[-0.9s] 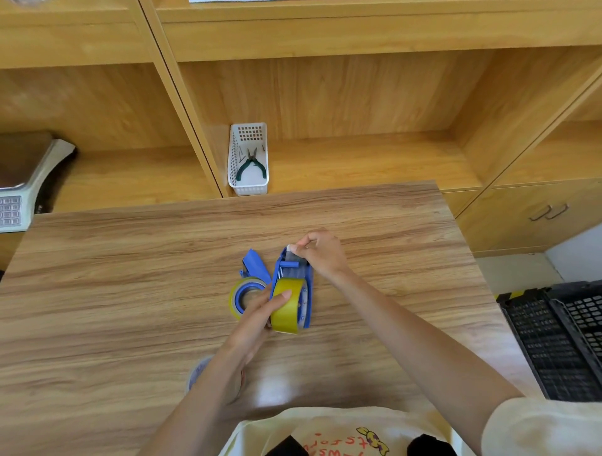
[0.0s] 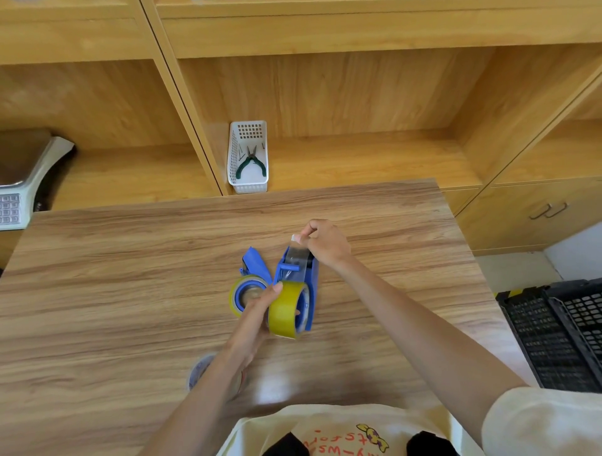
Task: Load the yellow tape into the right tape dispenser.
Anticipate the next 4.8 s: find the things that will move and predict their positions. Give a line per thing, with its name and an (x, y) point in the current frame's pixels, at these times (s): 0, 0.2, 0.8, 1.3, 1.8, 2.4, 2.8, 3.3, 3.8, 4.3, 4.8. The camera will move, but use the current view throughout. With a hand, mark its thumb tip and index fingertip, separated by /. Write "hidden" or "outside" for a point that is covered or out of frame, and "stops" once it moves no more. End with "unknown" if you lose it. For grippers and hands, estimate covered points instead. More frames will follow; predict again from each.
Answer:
blue tape dispenser with yellow tape roll: (294, 295) (295, 295) (299, 297) (295, 295) (295, 297) (295, 296) (294, 298) (292, 290) (290, 283) (292, 270) (322, 273)
left hand: (288, 285)/(298, 289) (292, 284)/(302, 294) (294, 294)/(299, 295) (293, 284)/(300, 290) (294, 297)/(296, 303) (288, 297)/(295, 296) (288, 298)/(292, 304) (280, 288)/(287, 297) (278, 280)/(288, 289) (281, 260)/(292, 263) (303, 301)/(302, 273)
right hand: (293, 234)/(303, 239) (294, 233)/(303, 239) (302, 233)/(309, 237) (300, 234)/(306, 238) (305, 242)/(307, 246) (307, 240)/(312, 242) (308, 242)/(312, 246) (303, 262)/(303, 262) (300, 249)/(296, 257) (287, 245)/(295, 247) (310, 250)/(325, 246)

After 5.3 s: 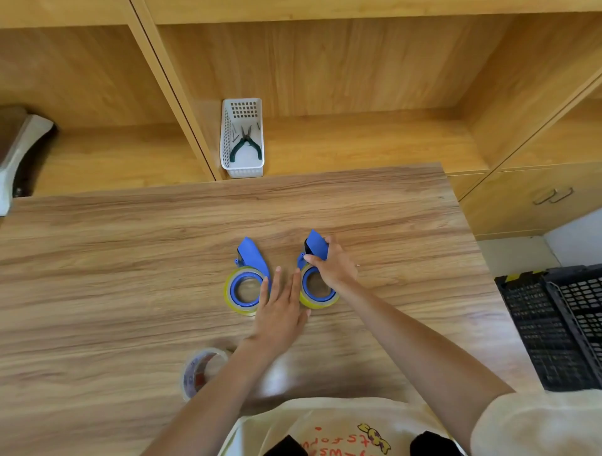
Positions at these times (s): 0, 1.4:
left hand: (305, 317)/(290, 290) (295, 299)/(291, 260)

